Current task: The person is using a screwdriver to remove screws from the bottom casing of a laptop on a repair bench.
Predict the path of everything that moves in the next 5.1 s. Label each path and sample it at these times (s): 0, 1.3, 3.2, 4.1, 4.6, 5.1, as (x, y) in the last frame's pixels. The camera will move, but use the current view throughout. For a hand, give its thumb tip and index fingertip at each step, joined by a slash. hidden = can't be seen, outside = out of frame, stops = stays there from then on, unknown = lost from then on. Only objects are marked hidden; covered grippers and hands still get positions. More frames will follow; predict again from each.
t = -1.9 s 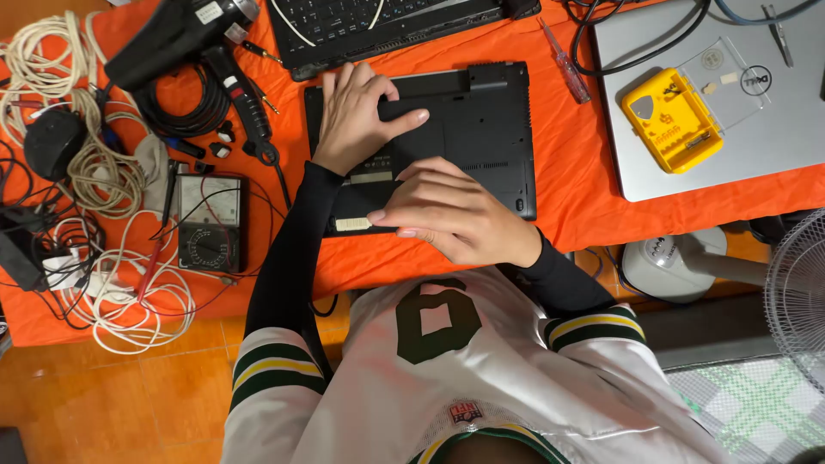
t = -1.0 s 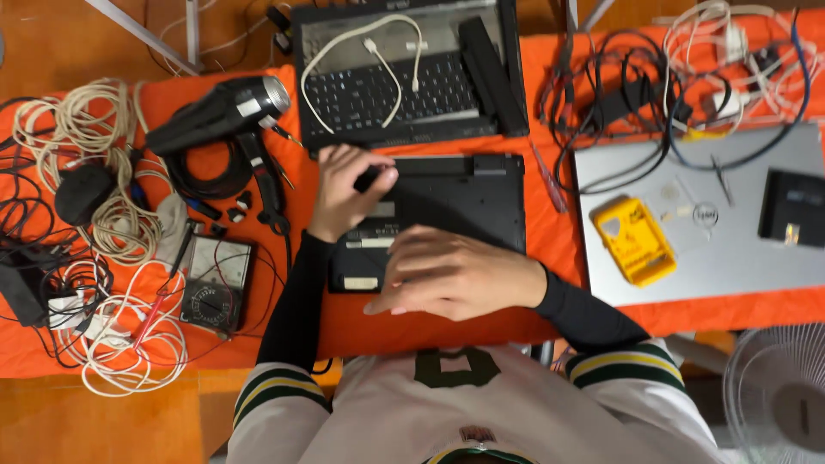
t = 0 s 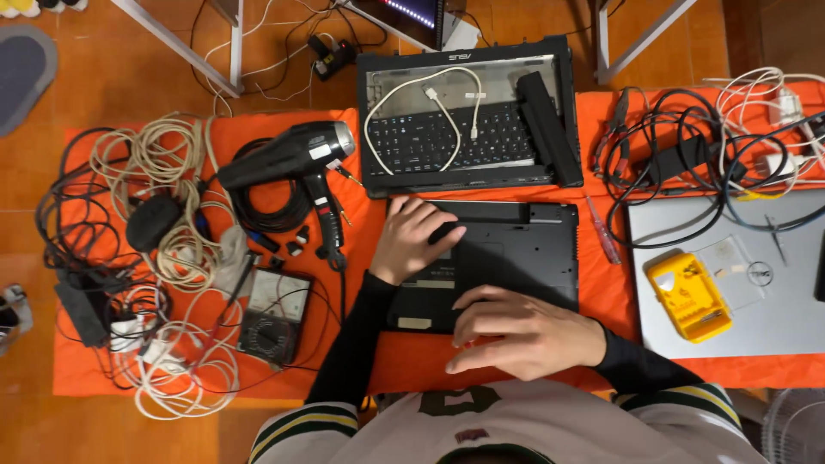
right hand: (470, 361)/(451, 365) (480, 387)/(460, 374) (477, 373)/(458, 368) (482, 378)/(455, 374) (478, 382)/(455, 379) (481, 399)/(456, 384)

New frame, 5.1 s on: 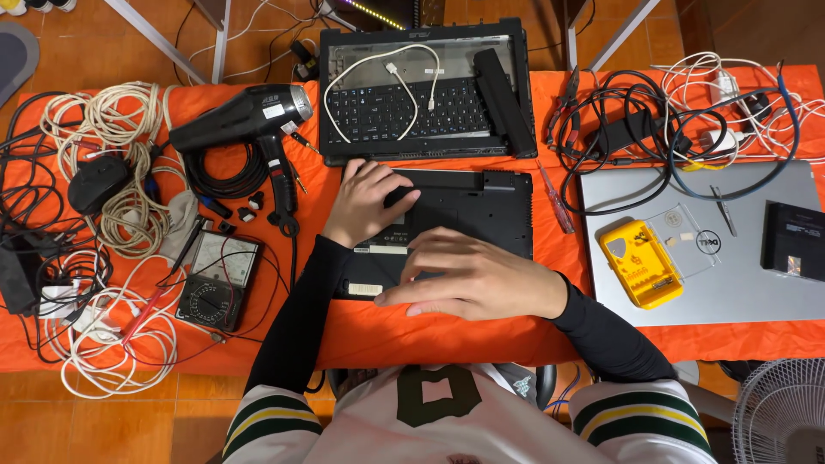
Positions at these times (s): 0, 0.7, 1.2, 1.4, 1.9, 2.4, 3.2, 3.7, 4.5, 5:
small yellow and red screwdriver: hidden hidden hidden (404, 289) (418, 276) (413, 285) (406, 299) hidden hidden hidden
right hand: (411, 320)/(386, 302) (406, 310)/(383, 293) (405, 314)/(383, 298) (406, 301)/(381, 287) (419, 293)/(403, 276) (420, 293)/(404, 283) (414, 308)/(386, 295) (414, 312)/(384, 303) (413, 317)/(388, 301) (416, 317)/(388, 308)

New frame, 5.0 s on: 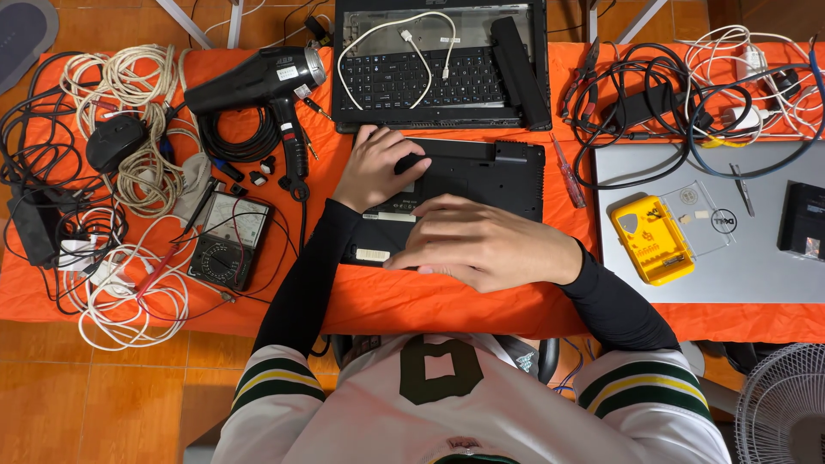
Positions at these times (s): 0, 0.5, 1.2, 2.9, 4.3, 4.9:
small yellow and red screwdriver: hidden hidden hidden (441, 230) (463, 241) (459, 241)
left hand: (428, 166)/(417, 158) (428, 166)/(417, 159) (428, 167)/(417, 160) (437, 151)/(436, 154) (448, 152)/(437, 146) (448, 152)/(438, 145)
right hand: (423, 278)/(395, 266) (421, 285)/(396, 271) (419, 285)/(394, 270) (446, 239)/(440, 219) (463, 247)/(463, 227) (457, 247)/(460, 225)

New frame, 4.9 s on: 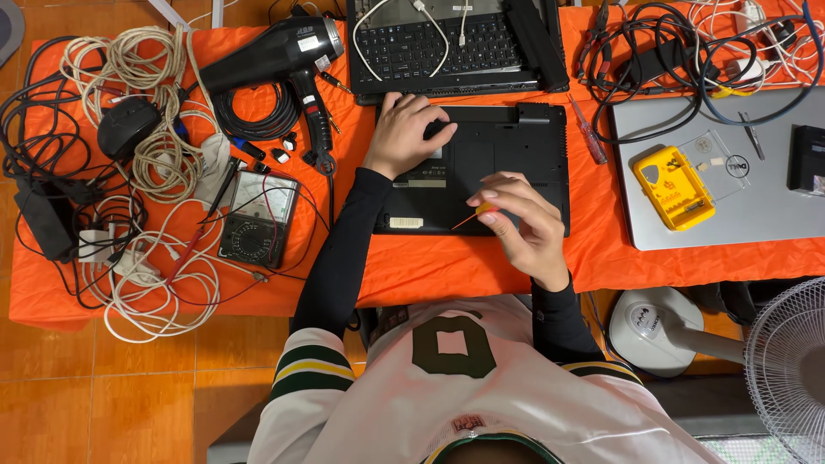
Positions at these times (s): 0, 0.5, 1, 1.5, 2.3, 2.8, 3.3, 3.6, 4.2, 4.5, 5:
right hand: (477, 218)/(481, 195) (467, 225)/(475, 201) (464, 229)/(473, 197) (476, 220)/(476, 192) (465, 226)/(473, 203) (479, 219)/(476, 198) (469, 223)/(476, 210) (479, 216)/(479, 191) (471, 222)/(474, 203) (476, 221)/(476, 196) (467, 226)/(471, 209)

